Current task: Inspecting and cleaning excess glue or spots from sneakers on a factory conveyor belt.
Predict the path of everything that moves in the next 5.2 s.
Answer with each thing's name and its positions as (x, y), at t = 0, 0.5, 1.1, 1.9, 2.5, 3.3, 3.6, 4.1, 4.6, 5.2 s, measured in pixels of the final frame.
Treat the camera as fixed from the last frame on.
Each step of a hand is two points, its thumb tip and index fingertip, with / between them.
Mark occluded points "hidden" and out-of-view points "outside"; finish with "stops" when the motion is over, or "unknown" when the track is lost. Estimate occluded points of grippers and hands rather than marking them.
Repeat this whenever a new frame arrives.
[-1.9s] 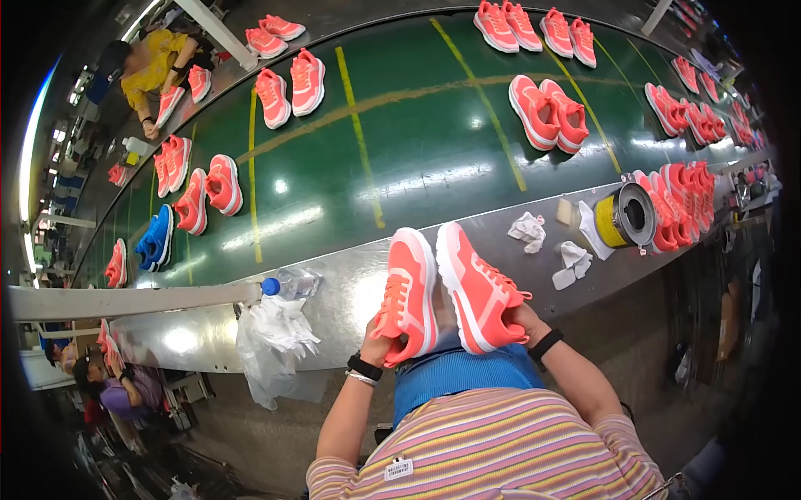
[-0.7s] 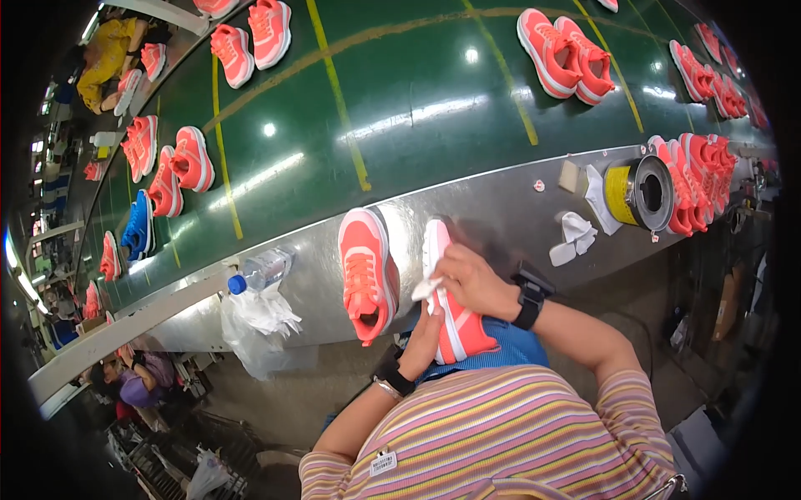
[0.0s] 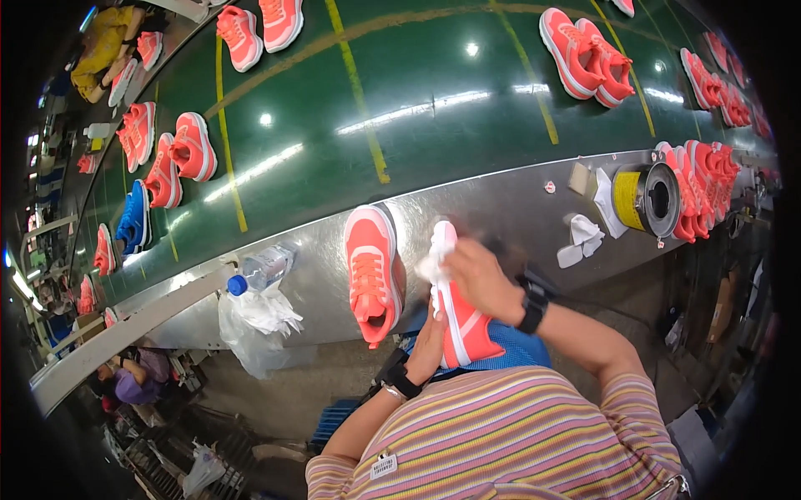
coral sneaker with white sole: (458, 306) (457, 309) (453, 293) (456, 286) (467, 228) (584, 262) (542, 260) (493, 264) (504, 279) (504, 282)
white wiping cloth: (432, 264) (426, 281) (420, 298) (439, 326) (506, 318) (537, 348) (567, 332) (530, 296) (527, 307) (512, 297)
left hand: (441, 313)/(441, 291) (437, 317)/(440, 302) (433, 318)/(444, 311) (426, 308)/(444, 301) (453, 258)/(444, 224) (566, 296)/(570, 262) (530, 289)/(533, 261) (490, 291)/(482, 288) (482, 291)/(528, 252) (482, 291)/(526, 256)
right hand: (452, 265)/(446, 260) (448, 280)/(442, 275) (443, 303)/(437, 296) (448, 338)/(449, 333) (510, 329)/(510, 320) (540, 347)/(547, 342) (565, 341)/(570, 337) (533, 299)/(533, 294) (525, 313)/(531, 307) (515, 315)/(514, 307)

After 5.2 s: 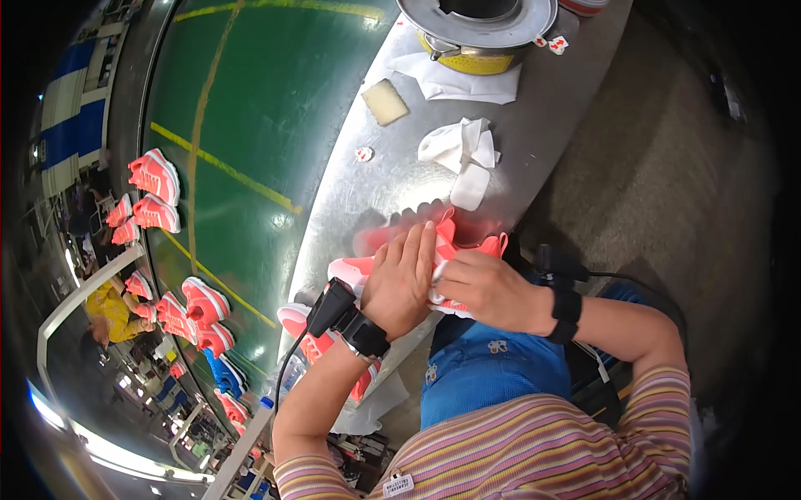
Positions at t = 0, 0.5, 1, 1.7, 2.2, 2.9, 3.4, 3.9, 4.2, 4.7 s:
coral sneaker with white sole: (432, 265) (430, 283) (418, 295) (419, 306) (413, 301) (430, 321) (428, 336) (391, 312) (397, 320) (421, 327)
white wiping cloth: (439, 282) (464, 310) (448, 318) (461, 324) (499, 328) (466, 305) (461, 314) (491, 340) (484, 333) (497, 338)
left hand: (424, 287)/(427, 222) (418, 296)/(418, 238) (383, 307)/(377, 270) (373, 313)/(376, 285) (374, 330)/(360, 289) (436, 350)/(429, 320) (433, 359)/(428, 339) (422, 355)/(412, 338) (436, 361)/(424, 340) (402, 357)/(400, 311)
right hand: (467, 295)/(451, 291) (476, 319)/(467, 312) (457, 328)/(448, 321) (469, 335)/(458, 331) (508, 329)/(503, 326) (464, 316)/(470, 311) (466, 320)/(467, 315) (492, 353)/(492, 341) (484, 352)/(487, 331) (499, 348)/(499, 340)

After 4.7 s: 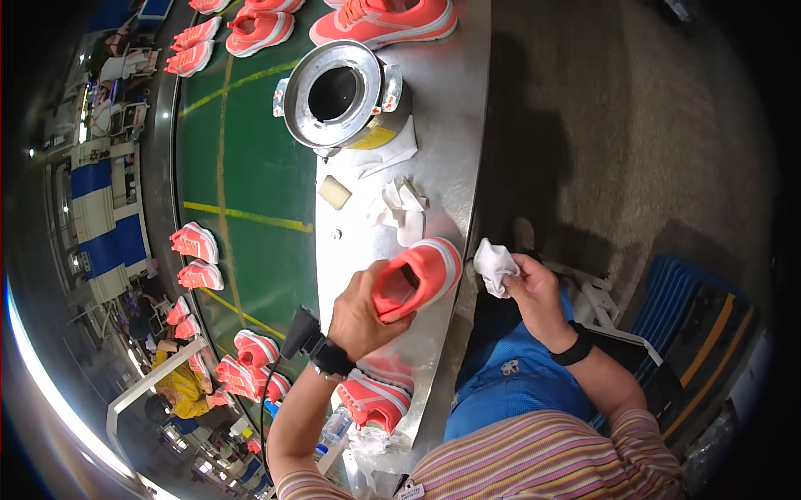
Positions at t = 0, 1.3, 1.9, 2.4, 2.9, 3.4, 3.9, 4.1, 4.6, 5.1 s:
coral sneaker with white sole: (416, 278) (451, 389) (438, 396) (442, 399) (439, 403) (439, 406) stops
white wiping cloth: (494, 265) (462, 349) (445, 375) (426, 341) (434, 365) (416, 352) (437, 356) (419, 364) (420, 359) (463, 360)
left hand: (409, 316)/(388, 264) (450, 373)/(432, 365) (432, 388)/(412, 385) (438, 391)/(417, 387) (434, 397)/(415, 394) (437, 401)/(416, 397) (431, 403)/(414, 399) (431, 402)/(414, 397) (432, 406)/(416, 403) (426, 408)/(413, 404)
right hand: (501, 275)/(499, 268) (468, 356)/(468, 349) (452, 387)/(447, 376) (438, 347)/(431, 340) (444, 372)/(438, 363) (429, 359)/(423, 353) (440, 365)/(434, 351) (431, 367)/(422, 361) (437, 368)/(431, 366) (473, 358)/(464, 359)

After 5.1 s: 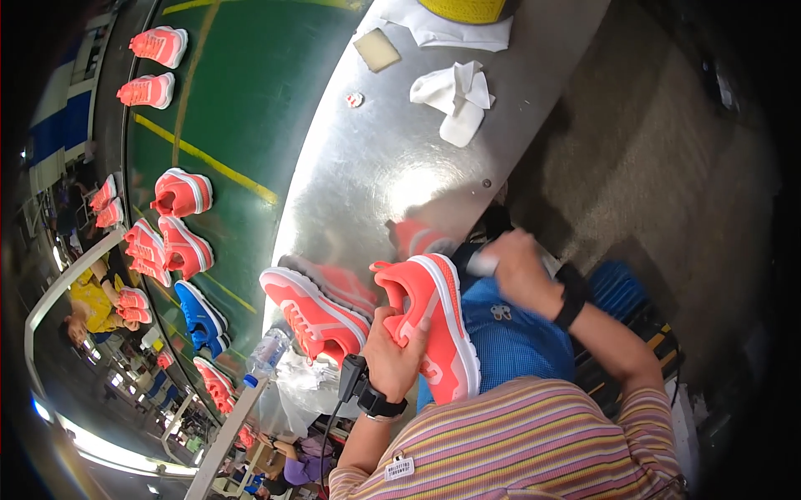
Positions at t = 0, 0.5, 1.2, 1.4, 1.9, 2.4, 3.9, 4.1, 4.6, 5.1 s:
coral sneaker with white sole: (434, 325) (424, 328) (420, 328) (419, 331) (419, 329) (412, 331) (366, 321) (392, 322) (332, 290) (324, 295)
coral sneaker with white sole: (314, 315) (314, 315) (314, 315) (314, 315) (314, 315) (314, 315) (314, 315) (314, 315) (314, 315) (332, 308)
white wiping cloth: (483, 262) (416, 301) (406, 269) (417, 287) (419, 272) (425, 296) (468, 364) (433, 281) (439, 229) (313, 333)
left hand: (426, 322)/(400, 315) (415, 326)/(393, 318) (411, 324)/(389, 316) (411, 327)/(387, 318) (414, 329)/(390, 319) (412, 332)/(387, 321) (348, 327)/(337, 314) (392, 332)/(360, 315) (351, 291)/(351, 267) (351, 340)/(344, 327)
right hand: (497, 262)/(485, 261) (437, 302)/(419, 285) (422, 269)/(407, 261) (435, 297)/(420, 291) (416, 276)/(416, 267) (418, 294)/(416, 284) (476, 360)/(465, 361) (447, 305)/(431, 307) (445, 230)/(438, 218) (316, 334)/(305, 325)

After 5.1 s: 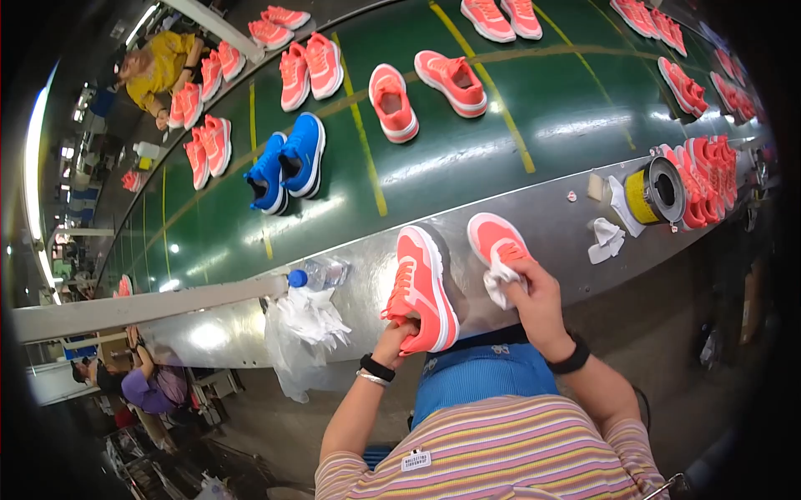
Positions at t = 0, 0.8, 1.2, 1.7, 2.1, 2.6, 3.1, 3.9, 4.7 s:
coral sneaker with white sole: (421, 287) (414, 271) (425, 269) (433, 282) (436, 291) (440, 282) (443, 299) (453, 338) (457, 337)
white wiping cloth: (499, 279) (454, 361) (459, 370) (479, 328) (449, 258) (410, 299) (419, 263) (420, 278) (432, 271)
left hand: (414, 328)/(415, 312) (402, 306)/(411, 304) (420, 310)/(410, 286) (440, 324)/(393, 296) (406, 306)/(406, 291) (414, 308)/(415, 294) (418, 310)/(414, 293) (438, 337)/(427, 315) (447, 350)/(428, 325)
right hand: (503, 281)/(499, 267) (467, 360)/(455, 355) (467, 365)/(459, 357) (483, 328)/(479, 315) (455, 259)/(453, 247) (428, 294)/(416, 288) (425, 269)/(419, 263) (427, 287)/(426, 281) (442, 273)/(440, 270)

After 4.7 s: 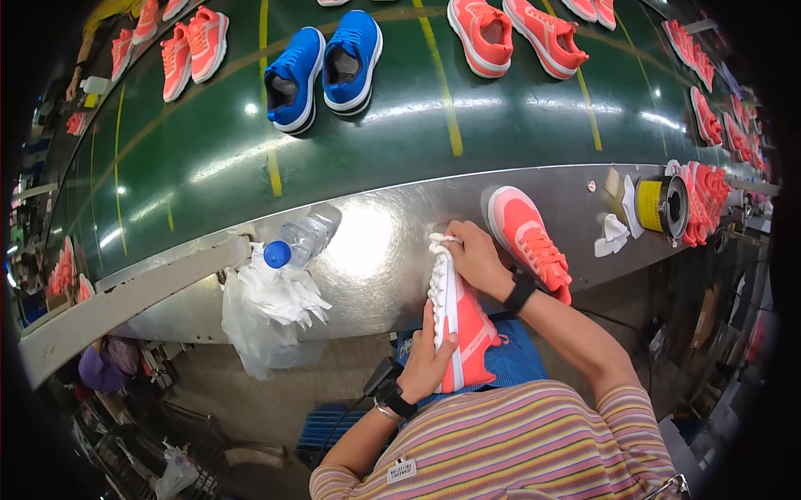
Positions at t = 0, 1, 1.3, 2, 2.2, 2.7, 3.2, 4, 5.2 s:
coral sneaker with white sole: (528, 242) (528, 242) (528, 242) (528, 242) (528, 242) (528, 242) (528, 242) (519, 244) (669, 105)
coral sneaker with white sole: (459, 319) (440, 279) (430, 266) (437, 239) (441, 233) (439, 213) (424, 230) (444, 234) (645, 84)
white wiping cloth: (441, 242) (502, 360) (503, 353) (553, 319) (545, 320) (554, 269) (596, 209) (569, 211) (569, 211)
left hand: (454, 337)/(427, 303) (434, 304)/(424, 276) (412, 292)/(424, 263) (414, 270)/(441, 245) (419, 266)/(448, 243) (430, 253)/(456, 234) (419, 250)/(455, 235) (438, 261)/(439, 248) (507, 61)/(496, 55)
right hand: (453, 246)/(450, 242) (495, 372)/(495, 362) (506, 348)/(502, 347) (552, 318)/(559, 309) (544, 320)/(552, 306) (554, 276)/(558, 263) (595, 224)/(605, 207) (477, 332)/(478, 301) (593, 67)/(592, 60)

